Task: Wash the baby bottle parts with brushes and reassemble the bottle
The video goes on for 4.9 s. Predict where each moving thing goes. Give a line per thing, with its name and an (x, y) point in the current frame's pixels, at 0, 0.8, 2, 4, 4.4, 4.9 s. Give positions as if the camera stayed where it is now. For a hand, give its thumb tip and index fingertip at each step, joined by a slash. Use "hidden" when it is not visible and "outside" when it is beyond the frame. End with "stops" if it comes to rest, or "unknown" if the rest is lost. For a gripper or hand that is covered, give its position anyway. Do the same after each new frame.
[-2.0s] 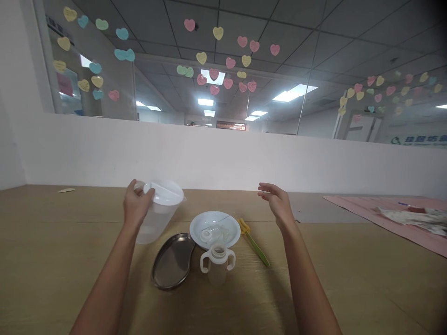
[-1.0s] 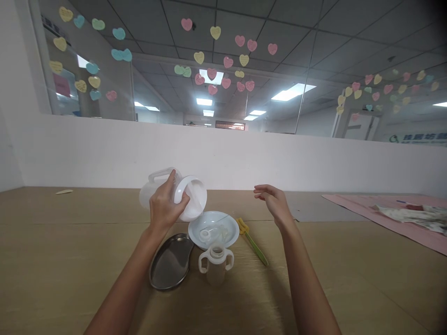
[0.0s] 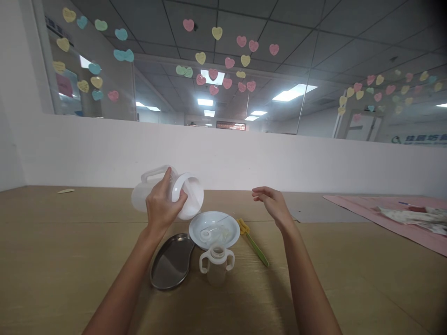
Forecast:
clear plastic pitcher: (168, 195) (164, 204) (165, 203) (148, 217) stops
yellow sponge brush with green handle: (254, 243) (254, 243) (254, 243) (248, 206) stops
left hand: (182, 191)/(170, 169) (173, 185)/(160, 166) (164, 184)/(152, 167) (216, 239)/(216, 239) (213, 240)/(214, 242) (214, 235)/(214, 235)
right hand: (260, 196)/(253, 192) (258, 196)/(252, 193) (257, 197)/(252, 197) (251, 217)/(253, 217) stops

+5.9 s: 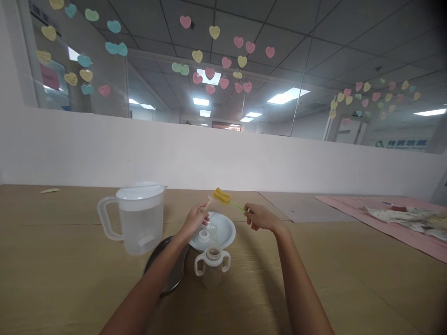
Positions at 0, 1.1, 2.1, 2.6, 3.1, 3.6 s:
yellow sponge brush with green handle: (237, 205) (236, 203) (224, 207) (225, 214) (229, 225) (231, 205)
weighted bottle straw: (207, 206) (205, 205) (195, 196) (197, 193) (198, 200) (193, 203)
left hand: (207, 214)/(209, 206) (210, 206)/(211, 213) (196, 194)/(200, 192) (198, 193)/(202, 190) (198, 192)/(201, 193) (196, 192)/(198, 194)
right hand: (247, 215)/(247, 217) (241, 203)/(245, 213) (232, 211)/(233, 218) (235, 216)/(237, 223) (237, 223)/(240, 230) (239, 212)/(239, 220)

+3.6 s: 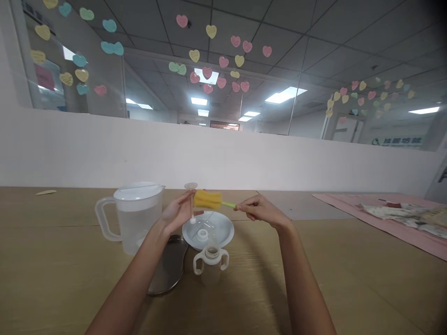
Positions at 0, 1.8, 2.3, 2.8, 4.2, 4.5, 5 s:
yellow sponge brush with green handle: (228, 205) (235, 214) (235, 211) (236, 207) (232, 215) (232, 201) (210, 203)
weighted bottle straw: (191, 203) (179, 220) (172, 241) (166, 260) stops
clear bottle cap: (211, 226) (211, 226) (211, 226) (211, 226) (215, 213) (212, 201) (191, 202)
left hand: (194, 192)/(196, 194) (189, 209)/(190, 208) unknown
right hand: (237, 211)/(237, 219) (240, 215)/(254, 222) (240, 212)/(249, 221) (241, 209)/(247, 217) (242, 215)/(245, 222) (240, 206)/(241, 210) (217, 206)/(217, 211)

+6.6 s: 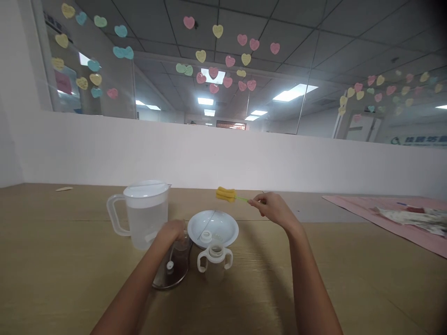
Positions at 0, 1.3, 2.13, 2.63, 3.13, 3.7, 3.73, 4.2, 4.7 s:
yellow sponge brush with green handle: (242, 199) (235, 206) (251, 204) (251, 205) (250, 204) (247, 204) (246, 203) (239, 206) (237, 207)
clear bottle cap: (181, 244) (174, 252) stops
clear silicone nipple: (222, 232) (200, 196) (177, 242) (175, 253) hidden hidden hidden (179, 254) (179, 254)
white screw collar ring: (206, 236) (206, 236) (206, 236) (206, 236) (206, 236) (207, 228) (207, 228) (210, 197) (214, 204)
left hand: (188, 240)/(189, 230) (199, 200)/(202, 193) (173, 244)/(181, 241) (181, 251)/(182, 253) (192, 232)/(193, 233) (210, 231)/(209, 232) (211, 227)/(210, 228) (210, 198)/(210, 192) (215, 208)/(219, 194)
right hand: (250, 200)/(255, 211) (247, 211)/(242, 211) (258, 208)/(257, 213) (257, 209)/(258, 215) (257, 209)/(257, 215) (254, 207)/(255, 215) (254, 206)/(255, 214) (247, 206)/(254, 218) (244, 209)/(247, 220)

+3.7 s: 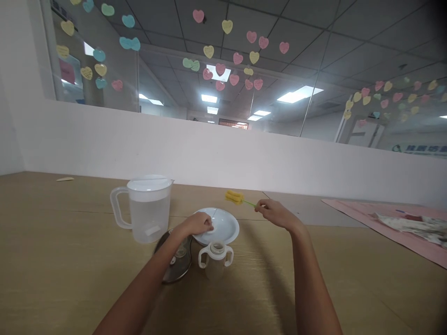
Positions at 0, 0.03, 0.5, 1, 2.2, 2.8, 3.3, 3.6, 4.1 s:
yellow sponge brush with green handle: (249, 203) (248, 202) (243, 204) (241, 205) (242, 205) (248, 202) (238, 198) (230, 210) (223, 209)
baby bottle with white handles: (216, 261) (216, 261) (216, 261) (216, 261) (216, 261) (219, 265) (207, 208) stops
white screw collar ring: (209, 225) (209, 224) (214, 194) (219, 201) (181, 249) stops
left hand: (211, 228)/(209, 228) (213, 224)/(211, 225) (214, 195)/(213, 189) (219, 205)/(222, 192) (196, 243)/(196, 232) (226, 275)/(232, 249) (220, 205)/(214, 190) (217, 213)/(221, 198) (214, 213)/(219, 200)
right hand: (257, 206)/(257, 214) (256, 205)/(257, 213) (251, 205)/(256, 217) (248, 208)/(250, 218) (251, 207)/(255, 217) (257, 205)/(259, 214) (251, 203)/(257, 217) (237, 211)/(245, 223) (231, 211)/(236, 220)

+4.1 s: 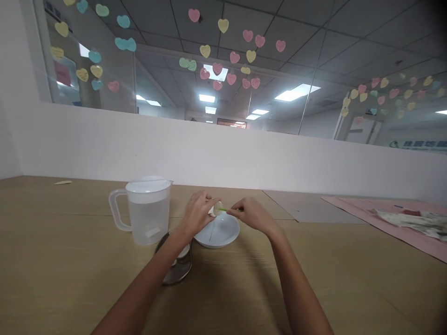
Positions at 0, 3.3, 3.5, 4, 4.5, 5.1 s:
yellow sponge brush with green handle: (223, 209) (246, 243) stops
baby bottle with white handles: (205, 208) (223, 272) stops
weighted bottle straw: (170, 258) (170, 258) (170, 258) (170, 258) (160, 242) (210, 198)
thin wire straw brush: (212, 232) (231, 189) (237, 186) (236, 185) (238, 185) (249, 182)
left hand: (214, 213)/(219, 200) (184, 229)/(182, 224) (183, 230)/(180, 226) (180, 234)/(184, 233) (175, 233)/(180, 226) (208, 203)/(207, 184)
right hand: (232, 210)/(236, 220) (227, 207)/(228, 196) (230, 204)/(228, 200) (228, 206)/(226, 204) (229, 204)/(227, 202) (223, 196)/(222, 195)

